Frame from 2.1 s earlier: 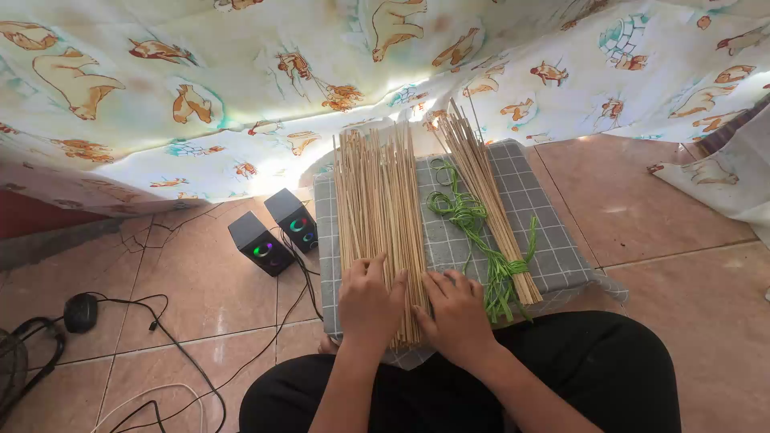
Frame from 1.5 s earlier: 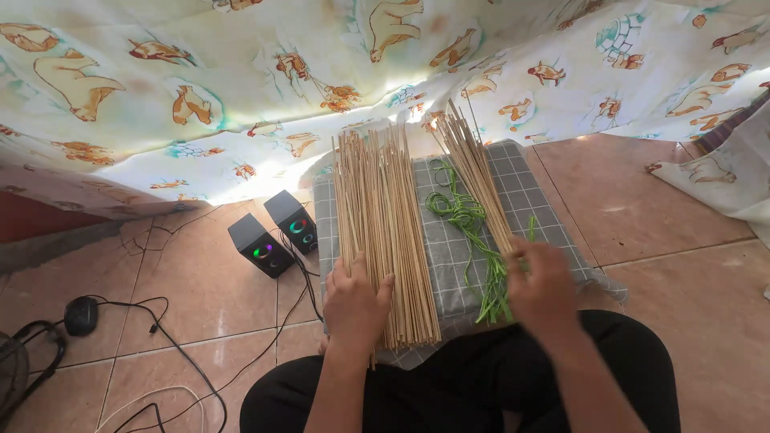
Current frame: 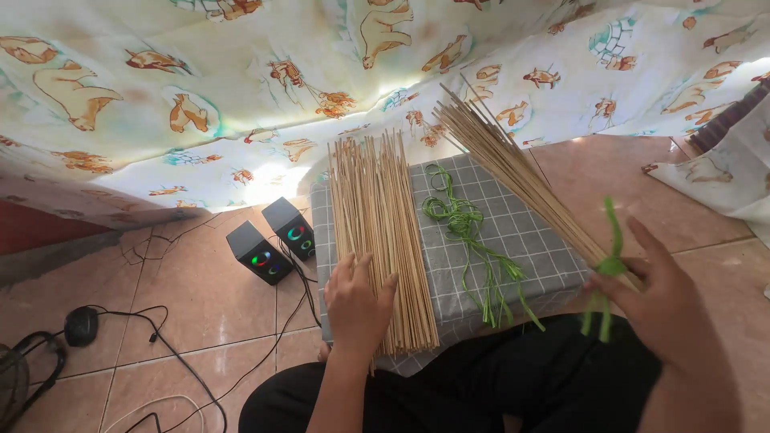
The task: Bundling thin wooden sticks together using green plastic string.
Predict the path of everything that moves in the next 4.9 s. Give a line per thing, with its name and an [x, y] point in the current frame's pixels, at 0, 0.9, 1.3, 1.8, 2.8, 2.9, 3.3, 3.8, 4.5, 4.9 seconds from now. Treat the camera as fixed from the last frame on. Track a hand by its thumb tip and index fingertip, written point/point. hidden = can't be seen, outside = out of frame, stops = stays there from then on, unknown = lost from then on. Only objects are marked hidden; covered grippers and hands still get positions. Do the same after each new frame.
bundle of thin wooden sticks: [539, 196] [311, 240] [309, 232] [299, 228] [298, 256] [307, 252] [292, 259] [316, 254] [280, 272] [357, 260]
green plastic string: [611, 266] [408, 345] [406, 343] [407, 341] [423, 345] [436, 350] [432, 332] [444, 377] [536, 197] [512, 224]
left hand: [392, 278]/[369, 255] [362, 263]/[367, 252] [382, 267]/[371, 252] [371, 263]/[362, 262] [352, 287]/[352, 261] [368, 285]/[367, 261] [376, 283]/[373, 263] [387, 292]/[398, 274] [336, 281]/[334, 264] [392, 277]/[394, 271]
right hand: [595, 288]/[630, 225] [426, 362]/[415, 326] [433, 340]/[430, 330] [429, 346]/[421, 328] [481, 275]/[431, 279] [457, 291]/[403, 335] [416, 345]/[425, 306] [429, 343]/[404, 354] [506, 197]/[528, 194] [493, 235]/[518, 205]

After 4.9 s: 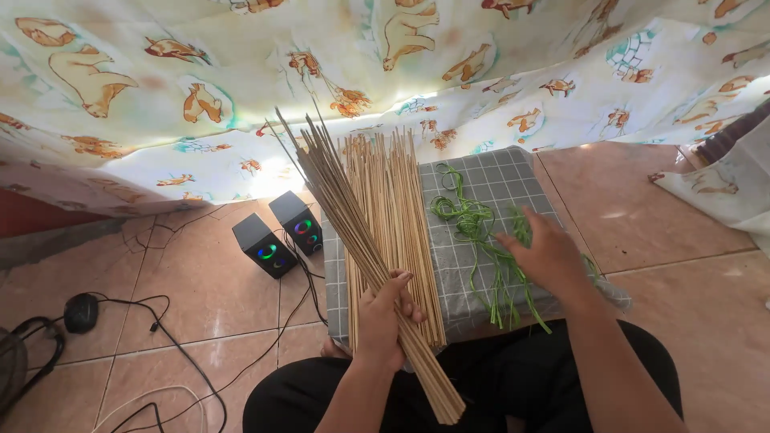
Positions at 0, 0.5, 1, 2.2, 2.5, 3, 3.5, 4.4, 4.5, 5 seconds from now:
bundle of thin wooden sticks: [367, 259] [383, 246] [388, 233] hidden hidden hidden hidden hidden hidden hidden
green plastic string: [521, 229] [541, 230] [541, 230] [541, 230] [541, 230] [541, 230] [531, 234] hidden hidden hidden
left hand: [401, 277]/[403, 271] [420, 278]/[411, 263] [402, 267]/[368, 235] [399, 263]/[379, 260] [402, 279]/[386, 260] [387, 273]/[370, 249] [357, 279]/[345, 269] [372, 273]/[343, 271] [369, 275]/[346, 272] [371, 277]/[355, 270]
right hand: [502, 238]/[527, 209] [416, 370]/[434, 303] [435, 333]/[460, 279] [444, 326]/[440, 302] [444, 328]/[437, 306] [425, 334]/[437, 293] [518, 250]/[538, 223] [507, 248]/[515, 236] [507, 247]/[514, 236] [502, 252]/[506, 240]

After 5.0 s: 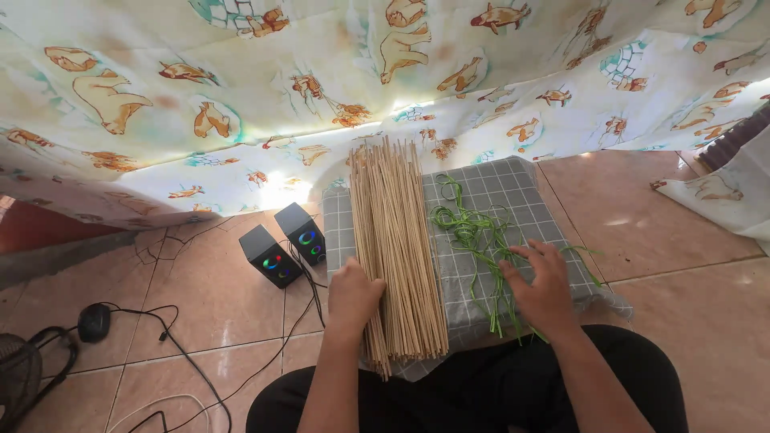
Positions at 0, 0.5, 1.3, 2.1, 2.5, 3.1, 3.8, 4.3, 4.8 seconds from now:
bundle of thin wooden sticks: [365, 255] [356, 252] [350, 257] [335, 212] [296, 220] [267, 222] [321, 207] [314, 211] [321, 217]
left hand: [375, 283]/[360, 277] [365, 279]/[343, 253] [371, 274]/[367, 278] [352, 241]/[339, 261] [349, 243]/[318, 248] [327, 246]/[319, 250] [342, 243]/[334, 257] [345, 249]/[336, 263] [347, 253]/[337, 256]
right hand: [504, 259]/[509, 246] [504, 259]/[509, 247] [495, 265]/[502, 250] [483, 276]/[489, 256] [481, 280]/[487, 260] stops

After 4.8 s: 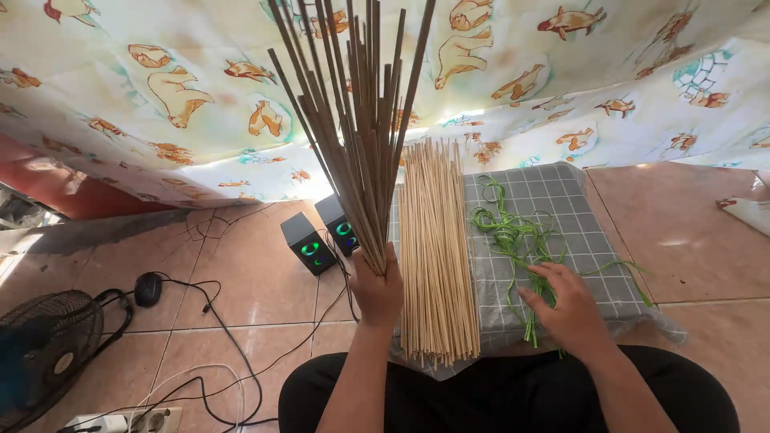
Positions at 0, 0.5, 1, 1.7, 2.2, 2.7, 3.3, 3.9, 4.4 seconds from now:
bundle of thin wooden sticks: [367, 210] [381, 207] [526, 200] [548, 200] [551, 189] [452, 189] [409, 205] [437, 197] [416, 194]
green plastic string: hidden hidden hidden hidden hidden hidden [516, 242] [536, 239] [544, 328]
left hand: [389, 248]/[379, 250] [391, 257]/[383, 252] [537, 264]/[541, 274] [528, 270]/[508, 300] [528, 274]/[512, 299] [487, 281]/[488, 289] [454, 284]/[466, 285] [487, 285]/[482, 247] [454, 287]/[457, 284]
right hand: [524, 294]/[532, 269] [528, 295]/[537, 271] [471, 292]/[544, 181] [488, 244]/[492, 238] [493, 243]/[491, 239] [572, 257]/[575, 234] [508, 258]/[508, 256] [524, 245]/[519, 229] [641, 236]/[628, 232]

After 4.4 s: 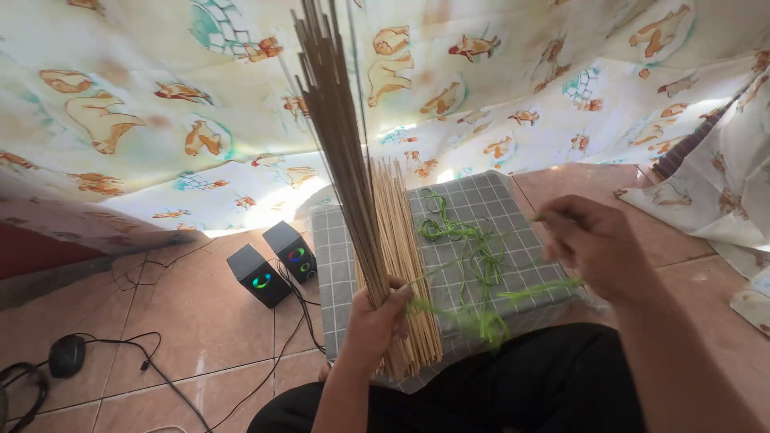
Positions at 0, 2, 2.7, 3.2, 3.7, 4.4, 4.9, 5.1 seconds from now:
bundle of thin wooden sticks: [359, 210] [281, 225] [317, 211] [298, 240] [302, 242] [339, 242] [302, 318] [295, 336]
green plastic string: [487, 315] [412, 301] [418, 309] [443, 281] [451, 278] [442, 297] [435, 311] [435, 310]
left hand: [405, 293]/[408, 290] [360, 281]/[366, 285] [392, 277]/[397, 283] [379, 284]/[392, 306] [403, 291]/[413, 313] [445, 305]/[430, 297] [416, 359]/[406, 353] [412, 363]/[402, 359]

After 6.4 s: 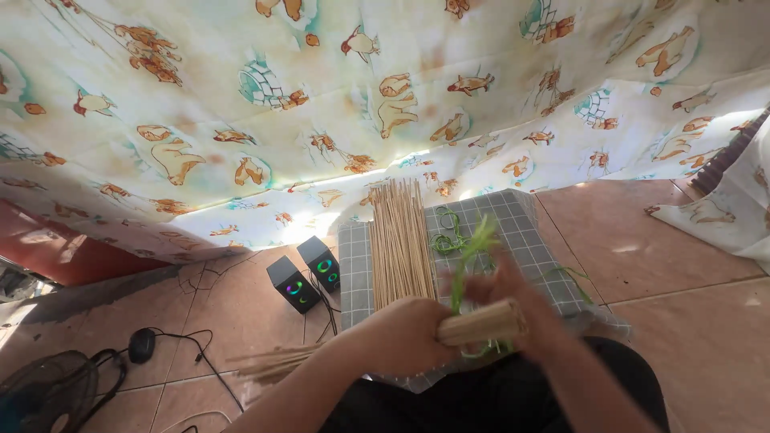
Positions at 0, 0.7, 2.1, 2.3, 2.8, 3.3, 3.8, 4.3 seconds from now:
bundle of thin wooden sticks: [331, 354] [325, 331] [376, 385] [356, 377] [398, 412] [402, 396] [413, 419] [413, 407]
green plastic string: [467, 271] [495, 359] [428, 379] [460, 367] [490, 384] [478, 368] [469, 329] [450, 325]
left hand: [454, 356]/[445, 350] [415, 330]/[411, 331] [452, 338]/[447, 350] [423, 311]/[424, 314] [488, 400]/[473, 377] [477, 395]/[466, 392] [484, 430]/[501, 360] [484, 401]/[494, 398]
right hand: [469, 283]/[490, 230] [501, 327]/[487, 307] [451, 373]/[440, 362] [474, 338]/[459, 342] [492, 336]/[479, 326] [495, 381]/[481, 366] [504, 391]/[500, 380] [497, 405]/[483, 369]

